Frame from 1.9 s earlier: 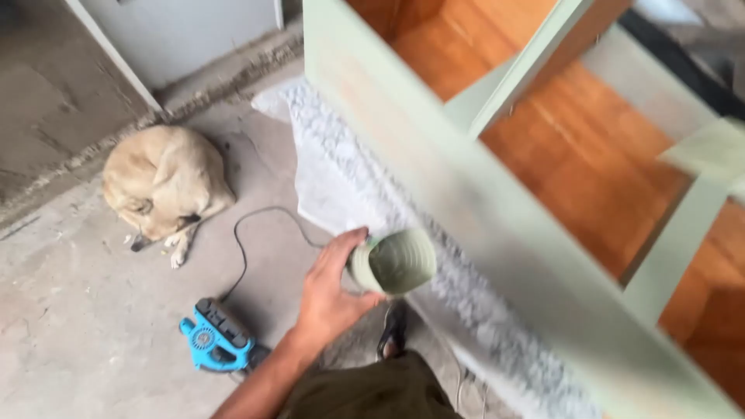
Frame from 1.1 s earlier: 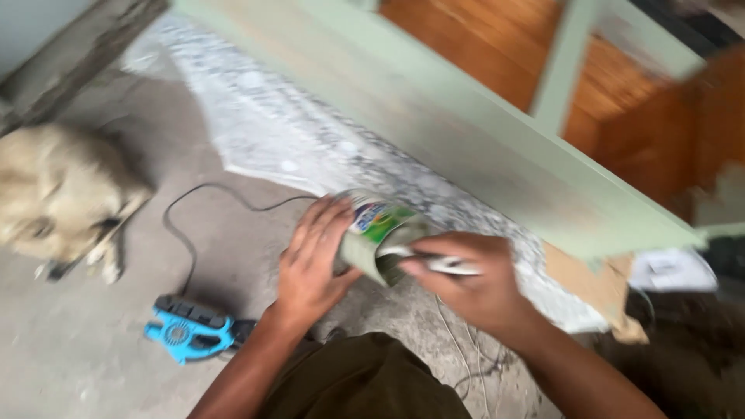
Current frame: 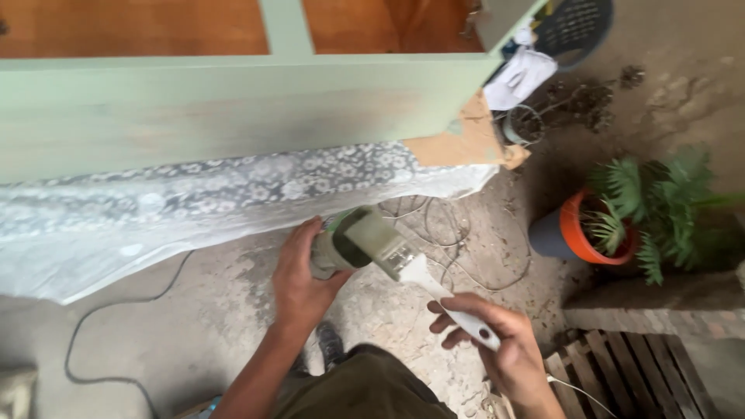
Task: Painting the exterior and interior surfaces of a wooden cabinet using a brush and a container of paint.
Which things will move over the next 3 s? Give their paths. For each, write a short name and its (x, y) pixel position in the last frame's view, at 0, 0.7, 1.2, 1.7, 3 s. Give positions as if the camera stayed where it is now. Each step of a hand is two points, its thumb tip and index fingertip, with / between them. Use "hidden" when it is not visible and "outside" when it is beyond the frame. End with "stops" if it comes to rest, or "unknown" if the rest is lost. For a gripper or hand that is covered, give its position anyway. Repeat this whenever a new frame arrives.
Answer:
cut plastic bottle paint container: (341, 240) (278, 257) outside outside outside
white-handled paintbrush: (413, 270) (372, 244) (118, 221) outside (289, 149)
left hand: (356, 266)/(320, 221) (290, 282)/(238, 252) (42, 314)/outside outside outside
right hand: (492, 341)/(444, 304) (383, 273)/(386, 252) (156, 238)/(152, 241) outside (282, 177)/(277, 166)

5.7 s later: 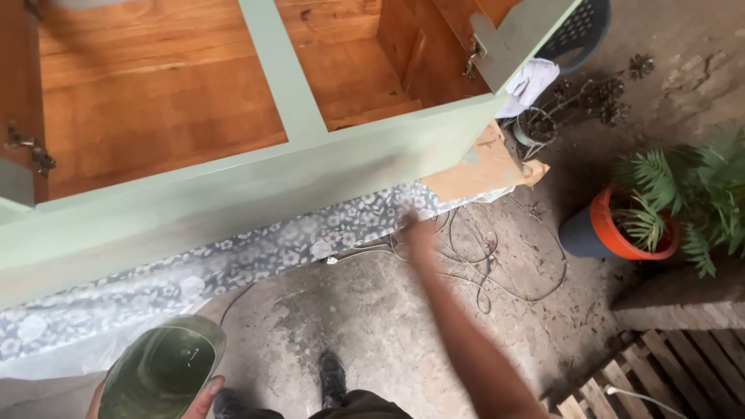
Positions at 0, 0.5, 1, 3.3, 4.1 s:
cut plastic bottle paint container: hidden hidden (172, 364) outside outside
white-handled paintbrush: (405, 196) (379, 213) (310, 229) (198, 238) (47, 275)
right hand: (403, 222)/(403, 222) (378, 225)/(373, 228) (315, 261)/(308, 243) (200, 270)/(191, 266) (43, 298)/(38, 299)

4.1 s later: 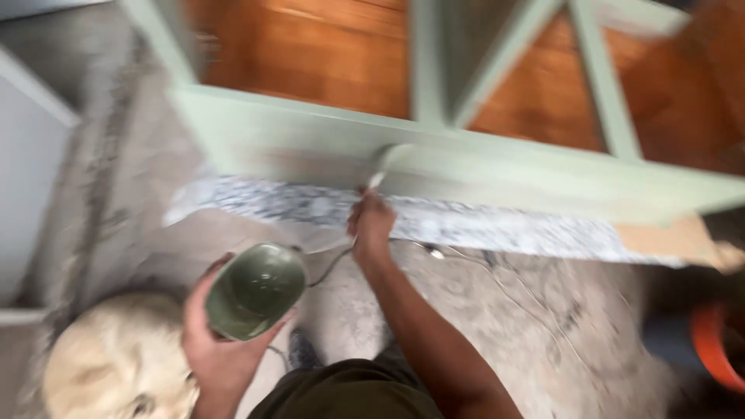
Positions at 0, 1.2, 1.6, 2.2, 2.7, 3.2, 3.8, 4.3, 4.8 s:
cut plastic bottle paint container: (256, 291) (150, 335) (150, 340) (178, 323) (202, 319) (205, 320) (176, 329) (220, 291) (279, 267)
white-handled paintbrush: (377, 178) (408, 194) (387, 175) (357, 187) (252, 178) (327, 208) (381, 226) (406, 216) (376, 269)
left hand: (291, 311)/(222, 266) (193, 348)/(97, 322) (195, 354)/(99, 327) (215, 342)/(132, 314) (229, 339)/(153, 312) (228, 339)/(157, 313) (208, 339)/(125, 323) (239, 313)/(176, 281) (273, 286)/(247, 250)
right hand: (370, 193)/(358, 192) (407, 224)/(399, 209) (394, 197)/(385, 185) (365, 211)/(359, 200) (276, 205)/(268, 198) (340, 230)/(330, 222) (386, 249)/(375, 237) (402, 234)/(399, 229) (422, 295)/(403, 269)

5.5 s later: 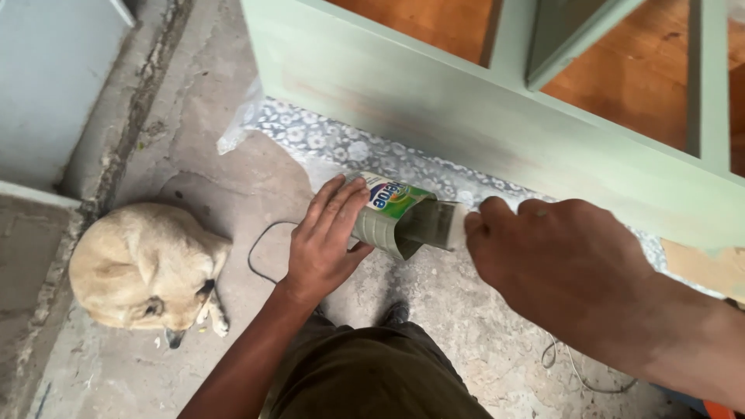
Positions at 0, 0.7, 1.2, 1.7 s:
cut plastic bottle paint container: (392, 216) (365, 225) (238, 245) (247, 237)
white-handled paintbrush: (454, 226) (475, 227) (337, 142) (391, 186)
left hand: (373, 230)/(366, 193) (361, 244)/(338, 205) (247, 267)/(200, 227) (260, 262)/(208, 218)
right hand: (532, 244)/(500, 230) (477, 258)/(476, 239) (346, 160)/(343, 163) (391, 200)/(386, 199)

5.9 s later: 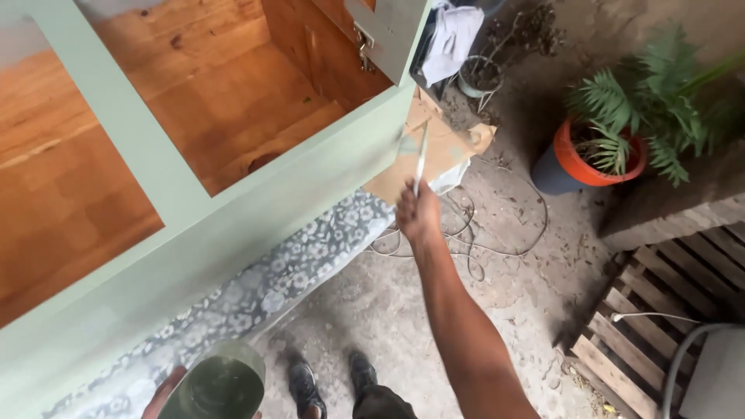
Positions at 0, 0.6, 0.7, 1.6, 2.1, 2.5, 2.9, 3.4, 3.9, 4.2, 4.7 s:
cut plastic bottle paint container: hidden outside outside outside outside (215, 402) outside outside outside outside outside
white-handled paintbrush: (420, 161) (300, 236) (257, 288) outside outside (342, 315) (334, 211) (364, 192) (374, 183) (392, 195) (399, 159)
right hand: (408, 188)/(400, 191) (314, 247)/(307, 246) (284, 293)/(281, 307) outside outside (360, 338)/(342, 328) (341, 246)/(332, 236) (368, 223)/(359, 209) (382, 214)/(375, 206) (390, 228)/(385, 217) (396, 199)/(390, 208)

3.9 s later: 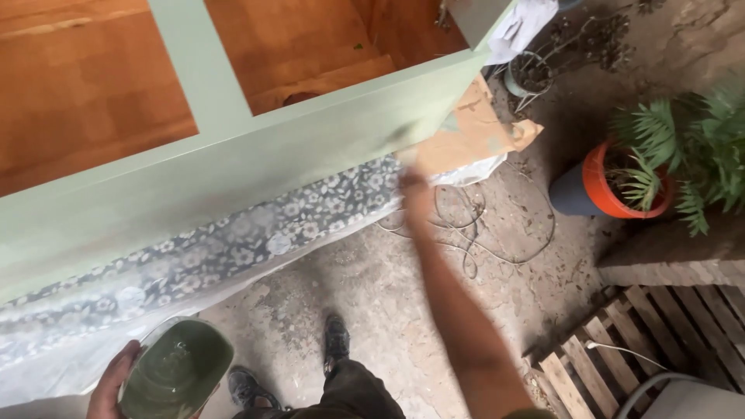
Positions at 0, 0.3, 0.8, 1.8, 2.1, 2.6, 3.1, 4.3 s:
cut plastic bottle paint container: (176, 369) (186, 364) (138, 358) (139, 367) (120, 391) (75, 405) outside outside
white-handled paintbrush: (406, 157) (423, 174) (442, 139) (410, 172) (192, 281) (235, 233) (173, 261) outside
left hand: (174, 406)/(133, 353) (158, 393)/(142, 347) (98, 378)/(101, 340) (143, 404)/(85, 346) outside/(65, 368) outside/(18, 383) outside/(0, 396) outside
right hand: (406, 191)/(401, 181) (413, 207)/(410, 194) (427, 179)/(418, 186) (390, 209)/(387, 204) (210, 289)/(209, 269) (259, 246)/(245, 242) (195, 278)/(192, 268) outside

